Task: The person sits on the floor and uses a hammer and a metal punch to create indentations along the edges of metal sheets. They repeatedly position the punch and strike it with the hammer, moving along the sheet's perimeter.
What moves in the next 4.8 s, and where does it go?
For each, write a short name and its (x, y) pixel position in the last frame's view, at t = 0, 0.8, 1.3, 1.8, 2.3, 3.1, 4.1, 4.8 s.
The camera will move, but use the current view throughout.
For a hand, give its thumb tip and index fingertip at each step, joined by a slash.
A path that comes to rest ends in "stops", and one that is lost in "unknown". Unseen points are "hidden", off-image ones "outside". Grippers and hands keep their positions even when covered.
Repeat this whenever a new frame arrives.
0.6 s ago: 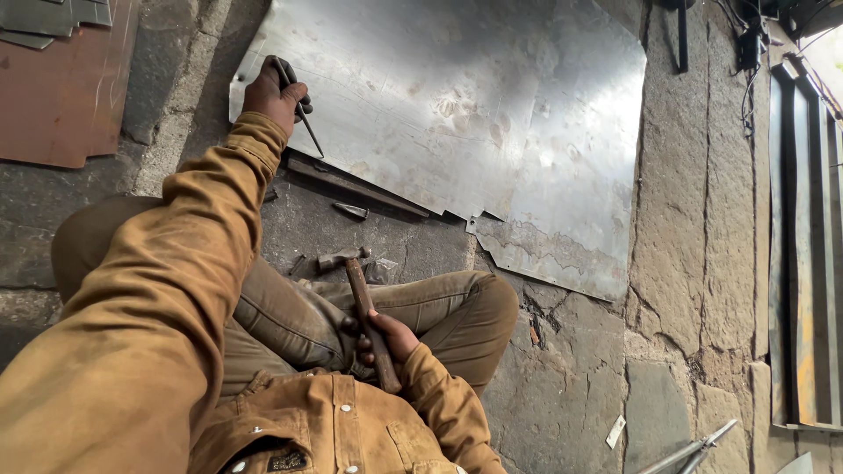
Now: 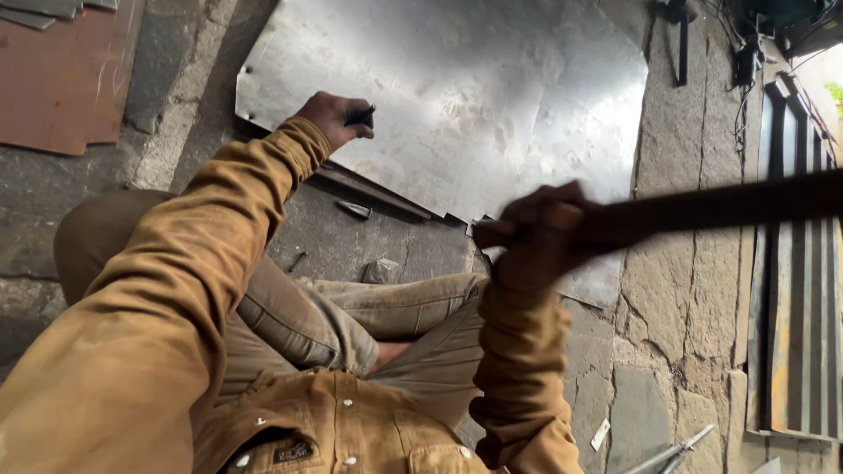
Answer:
wooden-handled ball-peen hammer: (711, 211) (396, 227) (372, 326) (372, 326) (372, 326) (368, 309) (489, 155) (410, 218)
long thin metal punch: (357, 120) (326, 105) (279, 116) (236, 125) (206, 128) (304, 104) (363, 129) (332, 121)
large notched steel sheet with punched edge: (402, 86) (402, 86) (402, 86) (376, 67) (350, 72) (370, 84) stops
left hand: (371, 136)/(368, 122) (347, 103)/(343, 97) (272, 114)/(263, 122) (231, 137)/(221, 133) (189, 95)/(183, 103) (308, 83)/(298, 75) (367, 141)/(374, 130) (348, 123)/(348, 109)
right hand: (520, 191)/(520, 180) (394, 277)/(409, 236) (405, 277)/(401, 274) (431, 205)/(426, 207) (400, 202)/(399, 203) (368, 335)/(380, 300) (445, 226)/(461, 178) (403, 276)/(424, 230)

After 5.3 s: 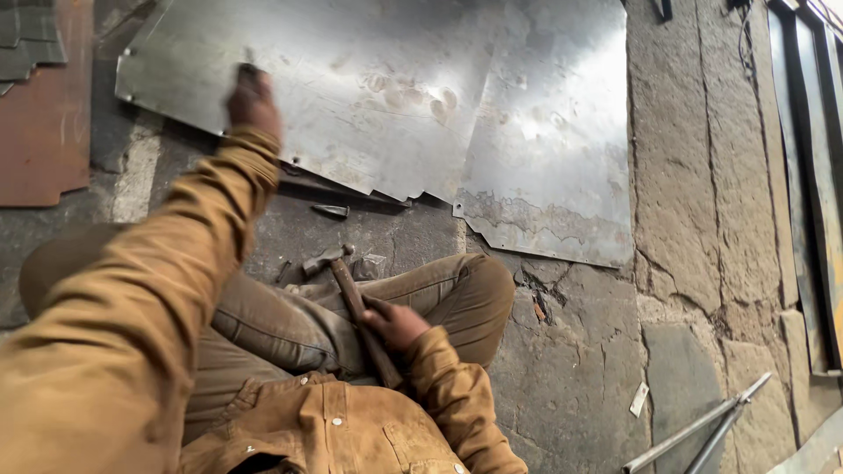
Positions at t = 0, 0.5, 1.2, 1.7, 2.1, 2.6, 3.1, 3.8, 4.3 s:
wooden-handled ball-peen hammer: (357, 311) (372, 311) (372, 311) (372, 311) (372, 311) (372, 311) (367, 302) (435, 175) (411, 106)
long thin metal punch: (250, 86) (246, 166) (181, 134) (177, 121) (176, 118) (230, 80) (273, 104) (328, 106) (313, 114)
large notched steel sheet with punched edge: (323, 68) (325, 62) (292, 58) (300, 56) (295, 48) (289, 37) stops
left hand: (272, 81)/(270, 96) (247, 163)/(232, 159) (174, 133)/(162, 127) (166, 127)/(159, 123) (177, 112)/(167, 111) (229, 66)/(216, 58) (272, 77)/(258, 72) (342, 123)/(329, 112) (336, 128)/(324, 114)
right hand: (369, 305)/(372, 291) (416, 202)/(411, 204) (361, 175)/(362, 179) (360, 173)/(359, 179) (358, 173)/(356, 179) (381, 205)/(378, 211) (367, 313)/(363, 293) (409, 223)/(411, 206) (407, 159)/(421, 122)

